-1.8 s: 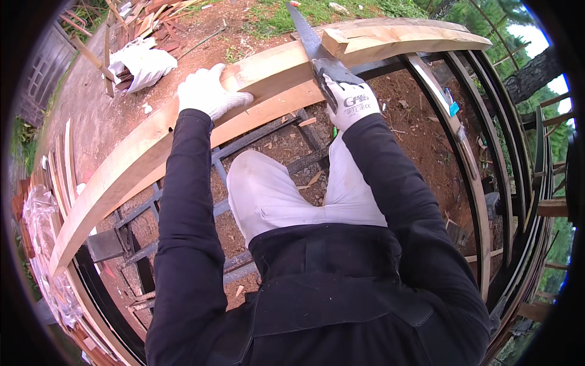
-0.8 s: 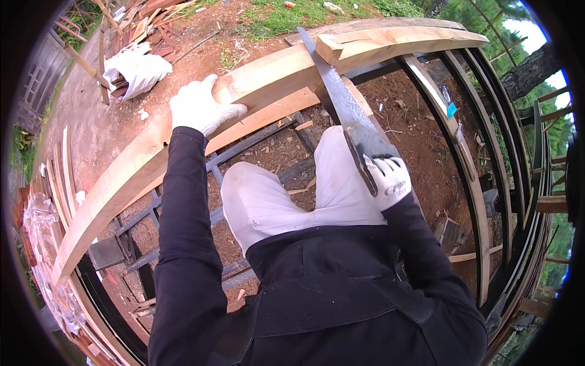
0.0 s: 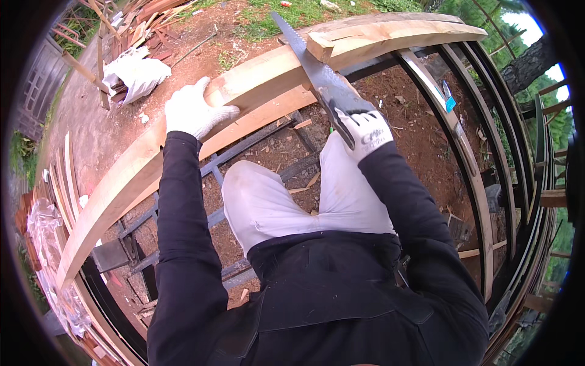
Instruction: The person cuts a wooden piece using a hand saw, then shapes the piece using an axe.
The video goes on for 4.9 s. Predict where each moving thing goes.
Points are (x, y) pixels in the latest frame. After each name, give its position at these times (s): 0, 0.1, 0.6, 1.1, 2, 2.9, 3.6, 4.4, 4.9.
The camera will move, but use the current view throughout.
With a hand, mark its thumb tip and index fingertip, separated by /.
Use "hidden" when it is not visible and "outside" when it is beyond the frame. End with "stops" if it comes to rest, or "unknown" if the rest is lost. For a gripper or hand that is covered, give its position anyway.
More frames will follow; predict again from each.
hand saw with black handle: (325, 82) (360, 126) (359, 123) (328, 80) (426, 75) (410, 146) (409, 150) (411, 165) (403, 157)
small wooden wedge offcut: (320, 47) (320, 47) (320, 47) (320, 47) (379, 53) hidden hidden hidden hidden
left hand: (234, 120)/(207, 88) (236, 112)/(207, 80) (237, 110)/(209, 77) (235, 113)/(206, 80) (237, 109)/(208, 81) (269, 72)/(251, 38) (261, 97)/(238, 63) (264, 93)/(240, 61) (230, 67)/(220, 78)
right hand: (344, 134)/(333, 114) (378, 181)/(369, 165) (378, 177)/(372, 161) (351, 130)/(340, 107) (413, 137)/(427, 118) (404, 192)/(416, 176) (399, 187)/(411, 171) (404, 181)/(414, 166) (395, 180)/(404, 169)

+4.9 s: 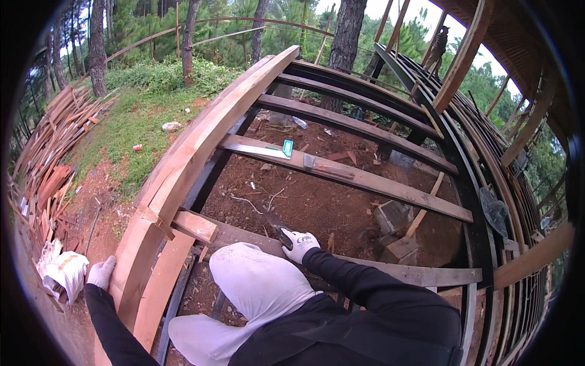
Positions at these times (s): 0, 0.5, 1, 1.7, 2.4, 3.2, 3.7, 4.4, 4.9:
hand saw with black handle: (275, 225) (274, 225) (278, 223) (271, 224) (271, 227) (260, 223) (250, 212) (229, 185) (166, 172)
long spliced wooden beam: (142, 242) (142, 242) (138, 245) (152, 257) (156, 268) (164, 245) (163, 267) (174, 240) (173, 230)
left hand: (111, 258)/(112, 268) (117, 269)/(113, 266) (135, 287)/(110, 271) (158, 307)/(126, 287) (175, 311)/(150, 301) (151, 251)/(136, 254) (160, 245)/(147, 251) (151, 255)/(140, 261) (150, 253)/(139, 260)
right hand: (284, 247)/(285, 231) (285, 247)/(284, 230) (289, 243)/(287, 224) (281, 240)/(278, 220) (278, 240)/(273, 221) (269, 239)/(265, 220) (273, 218)/(272, 206) (234, 248)/(228, 228) (171, 207)/(161, 200)

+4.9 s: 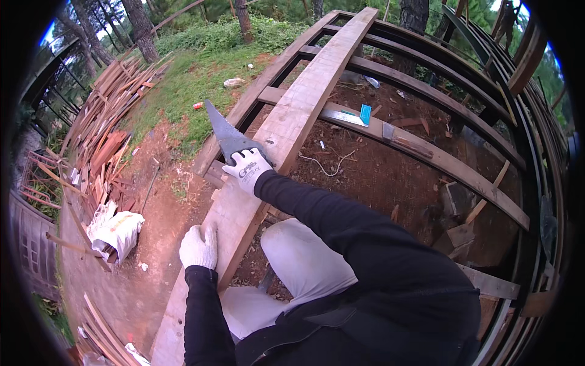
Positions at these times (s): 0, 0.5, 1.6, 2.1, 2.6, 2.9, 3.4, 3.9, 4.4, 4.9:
hand saw with black handle: (230, 139) (229, 137) (243, 146) (249, 147) (251, 148) (252, 144) (250, 147) (254, 147) (252, 146) (256, 184)
long spliced wooden beam: (238, 201) (234, 219) (236, 232) (239, 238) (238, 235) (238, 233) (238, 239) (238, 237) (242, 242) (254, 237)
left hand: (210, 226)/(198, 231) (214, 231)/(203, 234) (210, 249)/(207, 253) (211, 245)/(215, 261) (211, 247)/(214, 262) (210, 245)/(214, 259) (213, 248)/(215, 264) (212, 247)/(214, 260) (214, 250)/(229, 264) (225, 254)/(236, 260)
right hand: (236, 176)/(225, 168) (242, 176)/(228, 168) (254, 193)/(243, 177) (257, 196)/(248, 177) (260, 196)/(250, 177) (260, 195)/(252, 176) (259, 199)/(250, 179) (263, 200)/(254, 180) (254, 199)/(245, 180) (276, 238)/(285, 208)

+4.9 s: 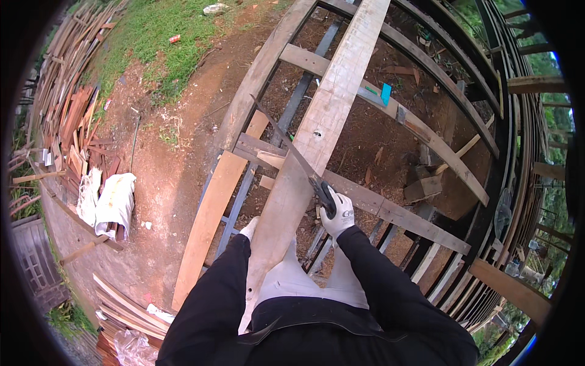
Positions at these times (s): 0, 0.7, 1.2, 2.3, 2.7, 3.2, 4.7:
hand saw with black handle: (305, 167) (391, 192) (419, 197) (357, 174) (325, 160) (315, 141) (406, 192)
long spliced wooden beam: (288, 197) (271, 202) (310, 217) (295, 219) (299, 218) (302, 214) (289, 210)
left hand: (265, 215)/(275, 218) (242, 216)/(243, 227) (280, 228)/(275, 234) (271, 233)/(269, 238) (274, 231)/(269, 234) (302, 240)/(275, 227) (283, 235)/(259, 219)
right hand: (328, 214)/(334, 191) (390, 238)/(401, 224) (395, 206)/(392, 196) (387, 204)/(380, 188) (334, 150)/(327, 138) (331, 143)/(331, 135) (422, 211)/(419, 183)

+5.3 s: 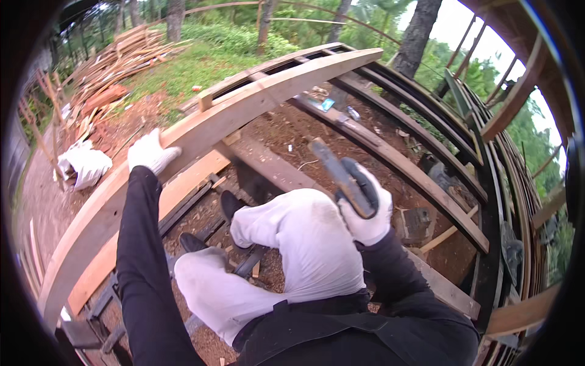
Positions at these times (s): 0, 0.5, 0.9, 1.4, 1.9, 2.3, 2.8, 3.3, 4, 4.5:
hand saw with black handle: (322, 154) (229, 169) (242, 178) (267, 71) (259, 73) (256, 70) stops
long spliced wooden beam: (187, 139) (188, 134) (173, 134) (186, 126) (205, 122) (209, 119) (201, 126) (203, 124) (204, 123) (200, 127)
left hand: (176, 151)/(157, 132) (170, 161)/(154, 148) (175, 159)/(157, 136) (176, 172)/(162, 141) (178, 184)/(165, 147) (174, 181)/(163, 142) stops
right hand: (340, 200)/(349, 163) (264, 217)/(251, 195) (280, 228)/(273, 222) (271, 111)/(276, 89) (255, 103)/(253, 85) (251, 97)/(248, 79) (256, 102)/(256, 84) (253, 100)/(253, 82) stops

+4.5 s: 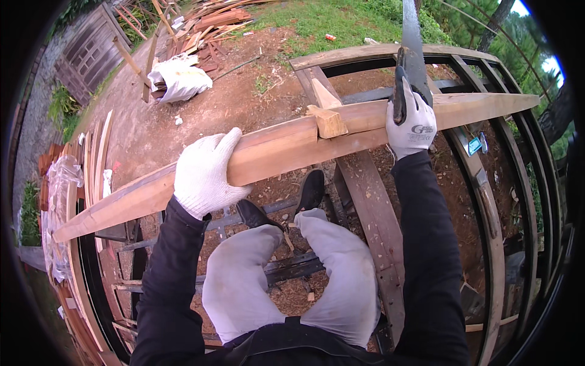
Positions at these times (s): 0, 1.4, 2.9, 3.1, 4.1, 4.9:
hand saw with black handle: (413, 59) (330, 153) (311, 109) (315, 154) (324, 187) (310, 113)
long spliced wooden beam: (283, 148) (225, 173) (218, 172) stops
left hand: (241, 183)/(236, 132) (255, 149)/(234, 111) (259, 147)/(238, 109) (249, 151)/(229, 116) (242, 157)/(223, 122) (256, 145)/(238, 110)
right hand: (391, 104)/(401, 77) (350, 222)/(345, 193) (330, 165)/(320, 133) (341, 225)/(333, 201) (341, 265)/(334, 234) (330, 163)/(326, 136)

